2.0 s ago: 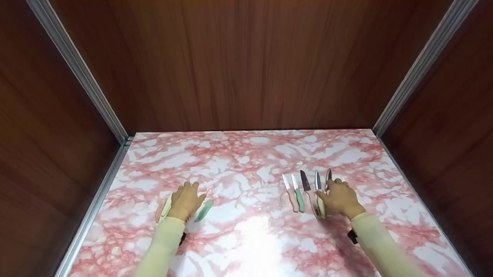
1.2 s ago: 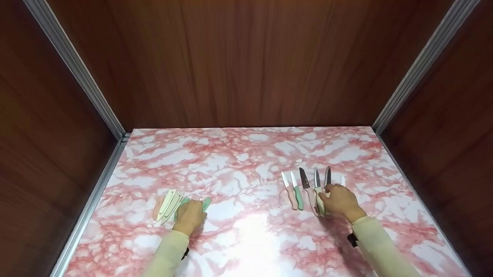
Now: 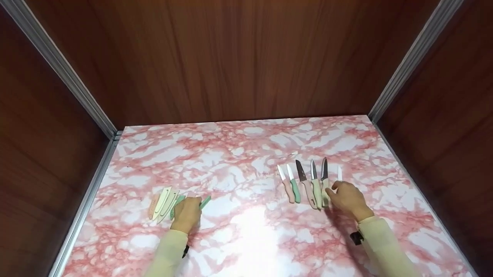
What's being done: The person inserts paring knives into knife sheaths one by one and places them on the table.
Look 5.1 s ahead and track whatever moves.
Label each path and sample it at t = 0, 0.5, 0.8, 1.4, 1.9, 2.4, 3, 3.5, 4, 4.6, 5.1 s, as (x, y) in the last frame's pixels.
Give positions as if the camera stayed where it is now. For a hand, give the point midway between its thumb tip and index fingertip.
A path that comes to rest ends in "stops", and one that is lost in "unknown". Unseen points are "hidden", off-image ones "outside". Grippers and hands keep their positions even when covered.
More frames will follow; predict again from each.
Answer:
green knife sheath: (203, 204) (204, 189) (205, 190) (210, 190) (211, 193) (213, 194) (219, 196) (230, 196) (233, 195) (238, 198) (243, 198)
green-handled paring knife with white blade: (340, 178) (340, 182) (340, 183) (339, 183) (338, 182) (340, 179) (314, 182) (305, 186) (297, 189) (281, 192) (277, 194)
left hand: (204, 206) (206, 191) (207, 189) (214, 191) (214, 194) (218, 194) (224, 196) (234, 197) (235, 197) (244, 197) (249, 198)
right hand: (333, 187) (341, 189) (344, 190) (346, 191) (347, 189) (348, 183) (321, 182) (313, 187) (304, 189) (288, 192) (286, 193)

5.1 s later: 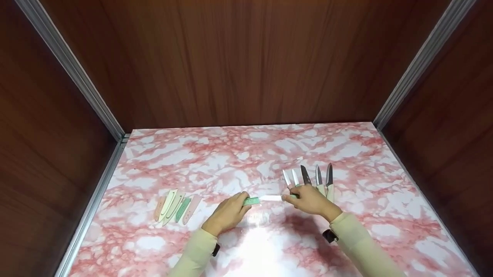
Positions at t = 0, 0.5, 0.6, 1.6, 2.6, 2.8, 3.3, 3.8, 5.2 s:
green-handled paring knife with white blade: (283, 198) (282, 201) (282, 201) (280, 201) (279, 201) (279, 200) (277, 200) (272, 199) (261, 196)
right hand: (292, 198) (292, 199) (292, 200) (290, 201) (286, 201) (286, 201) (284, 200) (280, 199) (268, 198)

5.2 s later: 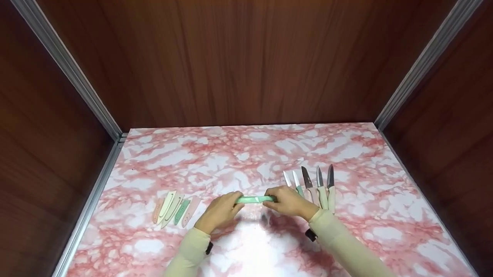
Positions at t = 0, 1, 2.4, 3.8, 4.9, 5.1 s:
green knife sheath: (246, 200) (260, 157) (247, 157) stops
green-handled paring knife with white blade: (262, 199) (266, 166) (248, 169) stops
pink slotted knife sheath: (191, 212) hidden hidden hidden hidden (205, 199)
left hand: (247, 200) (217, 210) (208, 211) (198, 209) (208, 206) (211, 202)
right hand: (269, 200) (272, 167) (252, 178) (314, 193) (321, 196) (320, 196)

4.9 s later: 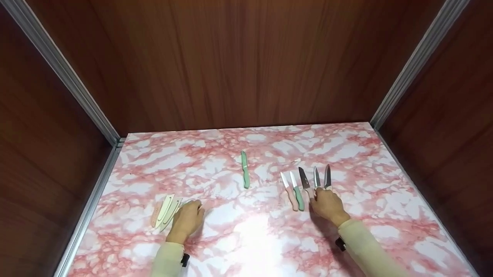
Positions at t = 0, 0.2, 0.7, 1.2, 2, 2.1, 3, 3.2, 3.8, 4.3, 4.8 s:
pink slotted knife sheath: hidden (202, 201) (206, 198) (210, 199) (215, 199) (217, 199) (233, 197) (237, 199) (239, 199) stops
pink-handled knife with wide steel blade: (309, 190) (309, 190) (308, 191) (306, 191) (307, 185) (307, 183) (290, 196) (289, 198) (283, 200) stops
left hand: (206, 208) (208, 205) (212, 201) (214, 202) (218, 202) (220, 202) (236, 200) (238, 202) stops
right hand: (318, 196) (317, 196) (315, 197) (314, 197) (315, 187) (314, 186) (299, 196) (297, 198) (290, 199) stops

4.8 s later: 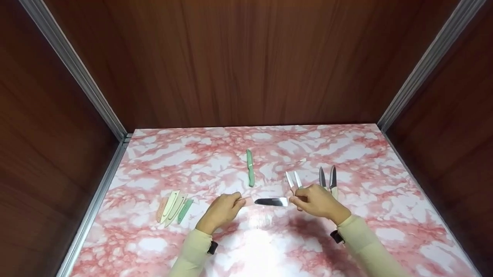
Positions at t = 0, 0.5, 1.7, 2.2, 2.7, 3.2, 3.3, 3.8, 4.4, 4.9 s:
pink slotted knife sheath: (245, 201) (247, 205) (254, 209) (256, 210) (258, 210) stops
pink-handled knife with wide steel blade: (290, 202) (290, 204) (286, 207) (283, 208) (281, 208) (280, 208) (280, 208) (279, 207) stops
left hand: (246, 201) (248, 206) (255, 208) (256, 209) (258, 209) stops
right hand: (298, 200) (297, 204) (293, 206) (292, 206) (288, 207) (286, 206) stops

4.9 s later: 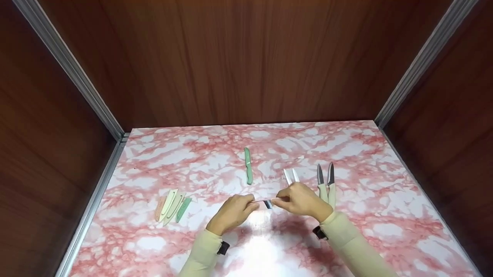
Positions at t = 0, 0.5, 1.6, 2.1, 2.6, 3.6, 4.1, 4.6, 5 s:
pink slotted knife sheath: (259, 205) (259, 204) (257, 204) (256, 202) (259, 190) (264, 168) (261, 167) (260, 164) (258, 161)
pink-handled knife with wide steel blade: (274, 203) (273, 203) (268, 202) (274, 199) (279, 190) (276, 177) (272, 175) (264, 175) (262, 172)
left hand: (259, 205) (260, 205) (258, 204) (249, 203) (234, 202) (219, 206) stops
right hand: (280, 202) (278, 202) (275, 202) (279, 199) (287, 190) (283, 177) (277, 178) (270, 180) (267, 176)

